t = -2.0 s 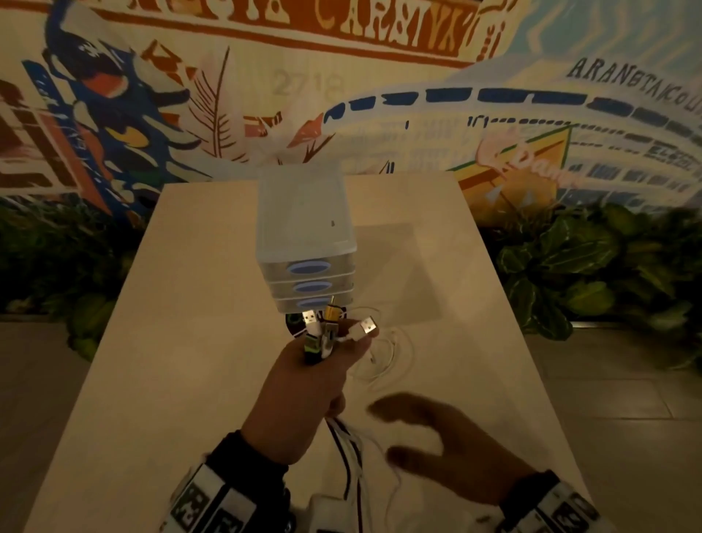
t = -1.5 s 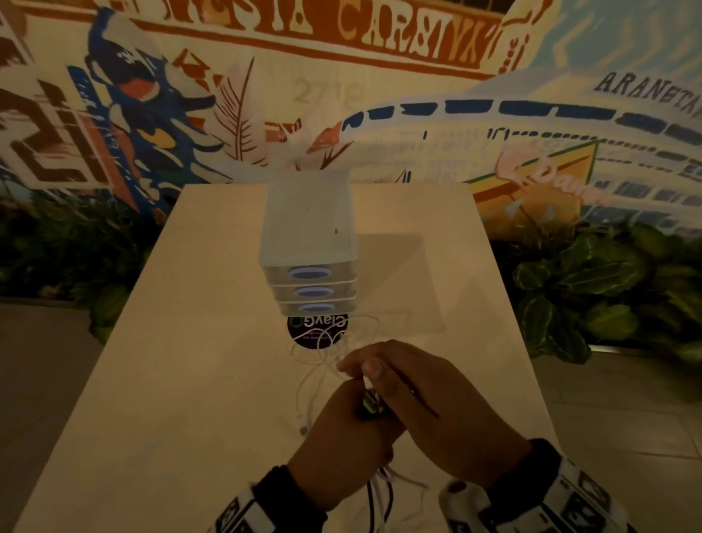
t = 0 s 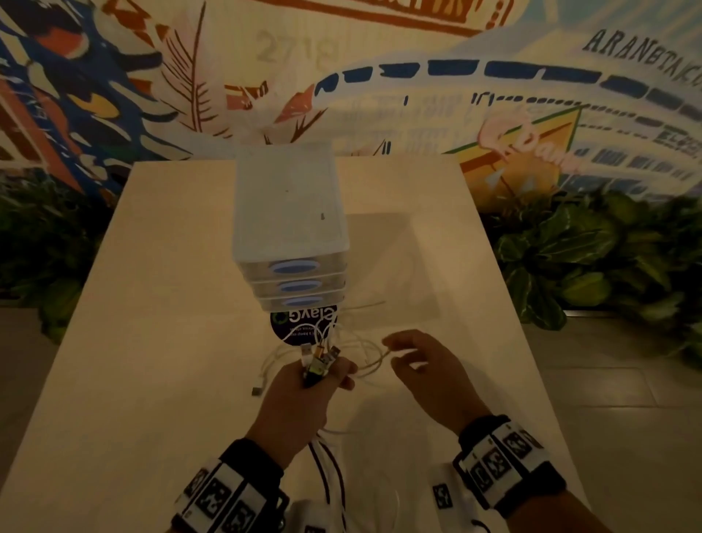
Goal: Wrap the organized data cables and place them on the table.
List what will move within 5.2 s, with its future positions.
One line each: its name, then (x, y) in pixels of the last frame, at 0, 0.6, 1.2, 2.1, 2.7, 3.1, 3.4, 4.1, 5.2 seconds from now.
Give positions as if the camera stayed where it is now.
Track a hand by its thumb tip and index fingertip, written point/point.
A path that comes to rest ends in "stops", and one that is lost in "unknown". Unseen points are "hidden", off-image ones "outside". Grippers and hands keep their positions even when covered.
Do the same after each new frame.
bundle of black and white data cables: (316, 366) (306, 373) (293, 385) (279, 400) (289, 410) (262, 419) (266, 412) (262, 404) (303, 361)
long white USB cable: (362, 357) (359, 360) (375, 359) (364, 355) (375, 362) (359, 357) (364, 357) (344, 361) (351, 362)
left hand: (339, 358)/(352, 373) (336, 374)/(339, 391) (316, 382)/(329, 378) (303, 404)/(301, 411) (314, 413)/(300, 432) (288, 419)/(287, 414) (284, 413)/(287, 423) (282, 391)/(287, 395) (325, 357)/(322, 355)
right hand: (394, 361)/(385, 346) (375, 361)/(379, 345) (418, 352)/(414, 335) (413, 346)/(412, 319) (327, 397)/(321, 405) (377, 386)/(370, 389) (391, 346)/(381, 345) (367, 338)/(359, 337) (340, 313)/(333, 318)

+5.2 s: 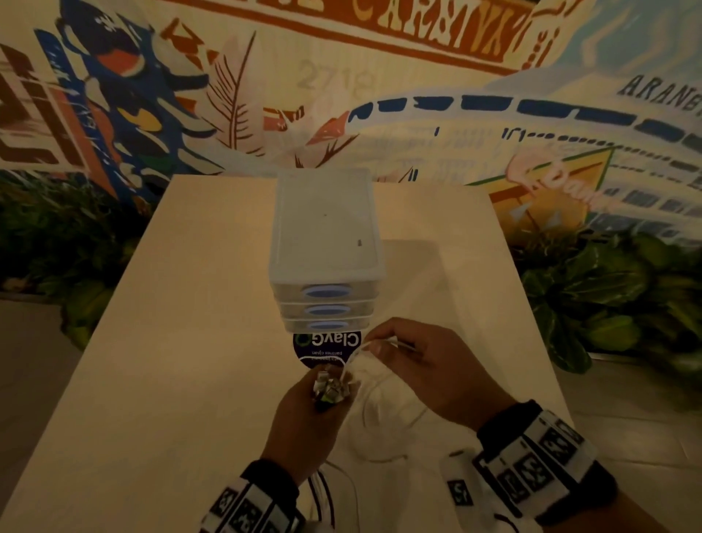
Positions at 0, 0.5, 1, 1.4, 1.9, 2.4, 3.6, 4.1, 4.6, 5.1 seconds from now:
bundle of black and white data cables: (329, 390) (283, 382) (289, 382) (296, 389) (291, 387) (306, 413) (319, 458) (260, 444) (273, 433) (216, 475)
long white USB cable: (378, 396) (407, 398) (409, 394) (424, 368) (408, 373) (433, 405) (449, 430) (385, 457) (452, 476) outside
left hand: (351, 388)/(349, 385) (313, 367)/(320, 376) (323, 370)/(317, 391) (325, 376)/(331, 388) (326, 374)/(331, 380) (345, 402)/(347, 406) (373, 440)/(378, 434) (307, 414)/(327, 389) (313, 431)/(313, 439) (271, 480)/(261, 485)
right hand: (376, 345)/(367, 349) (435, 349)/(440, 347) (444, 372)/(441, 385) (447, 327)/(441, 329) (426, 392)/(432, 392) (492, 377)/(476, 355) (494, 457)/(534, 495) (416, 495)/outside (290, 530)/outside outside

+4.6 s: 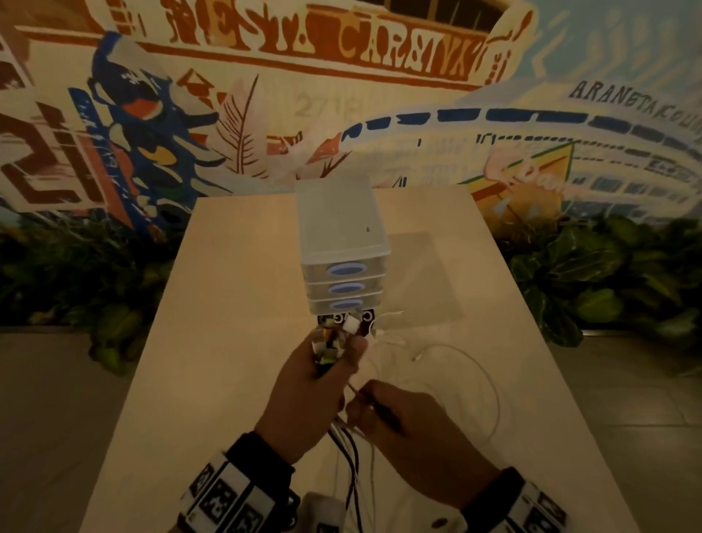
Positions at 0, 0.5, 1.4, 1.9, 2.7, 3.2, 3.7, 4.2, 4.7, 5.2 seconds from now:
bundle of black and white data cables: (329, 346) (296, 371) (431, 485) (299, 373) (354, 418) (345, 392) (334, 357) (356, 364) (352, 370) (360, 354)
long white USB cable: (455, 374) (427, 467) (480, 519) (389, 438) (425, 471) (407, 455) (383, 488) hidden hidden hidden
left hand: (356, 341)/(356, 350) (333, 371)/(325, 380) (456, 491)/(461, 478) (329, 372)/(318, 379) (387, 427)/(381, 418) (377, 397)/(382, 388) (366, 350)/(381, 340) (394, 361)/(397, 328) (390, 376)/(406, 395) (387, 363)/(407, 364)
right hand: (348, 408)/(353, 419) (474, 407)/(471, 427) (416, 460)/(410, 451) outside outside (446, 448)/(441, 440) outside/(413, 514) (350, 416)/(335, 426) (346, 427)/(344, 431) (403, 446)/(402, 322)

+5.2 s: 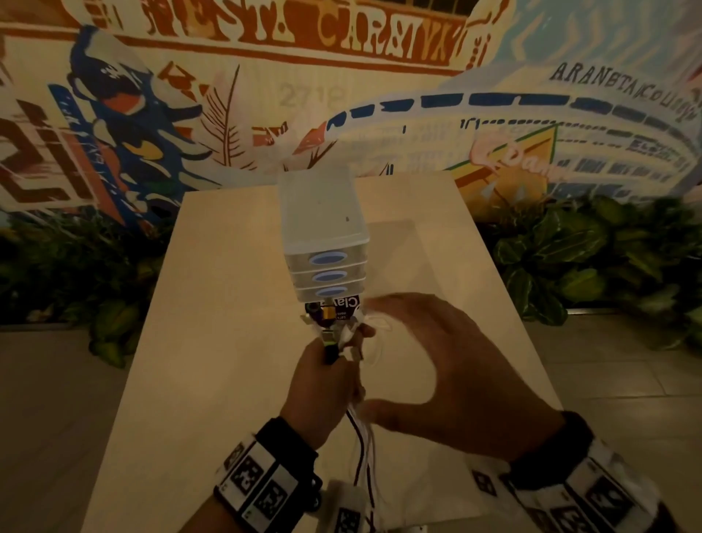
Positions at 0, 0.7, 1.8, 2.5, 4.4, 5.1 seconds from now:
bundle of black and white data cables: (335, 335) (346, 349) (298, 364) (336, 348) hidden (330, 310)
thin white USB cable: (376, 333) (376, 333) (382, 327) (386, 350) hidden hidden
left hand: (361, 342)/(378, 343) (378, 370)/(369, 346) (326, 357)/(338, 372) (365, 334)/(382, 337) unknown
right hand: (363, 411)/(366, 304) (313, 343)/(324, 340) (379, 325)/(390, 325) (374, 353)/(380, 349) unknown

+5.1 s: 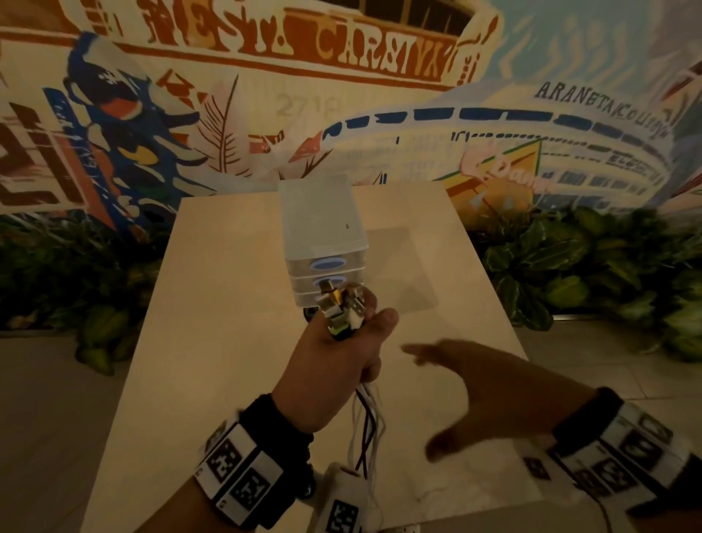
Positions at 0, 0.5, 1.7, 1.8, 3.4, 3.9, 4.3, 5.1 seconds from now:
bundle of black and white data cables: (340, 311) (324, 316) (307, 270) (331, 273) (419, 369) (364, 253) (381, 312) (362, 272)
left hand: (388, 318)/(367, 328) (361, 287)/(337, 300) (363, 268)/(337, 284) (393, 273)/(363, 290) (367, 257)/(398, 262) (417, 250)/(390, 254) (404, 268)/(384, 275) (359, 281)/(361, 262)
right hand: (432, 460)/(397, 348) (342, 413)/(381, 434) (455, 487)/(429, 411) (457, 475)/(426, 354) (383, 274)/(351, 269) (380, 307)/(345, 294) (402, 322)/(423, 356) (356, 211)/(364, 278)

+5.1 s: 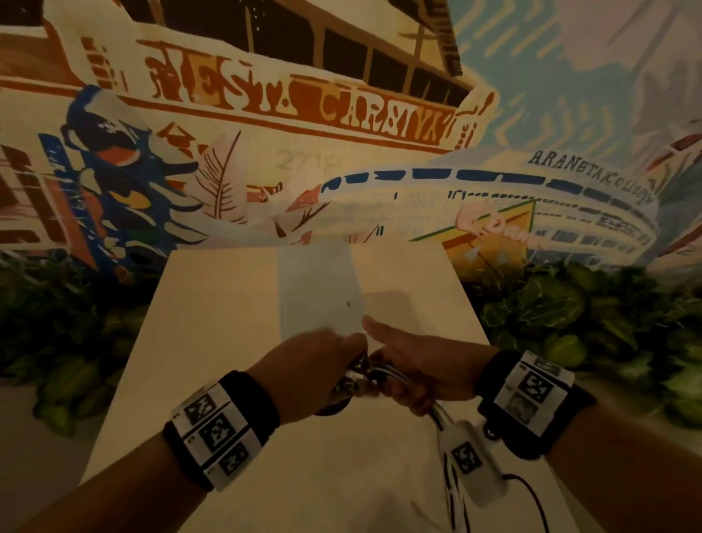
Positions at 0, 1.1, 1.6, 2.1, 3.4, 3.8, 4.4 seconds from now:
bundle of black and white data cables: (367, 379) (389, 377) (392, 381) (443, 433) (355, 386) (368, 388) (384, 400)
left hand: (363, 385)/(366, 360) (371, 379)/(372, 362) (383, 386)/(379, 369) (354, 390)/(351, 385) (381, 336)/(341, 364) (379, 357)/(397, 346) (363, 402)/(348, 402)

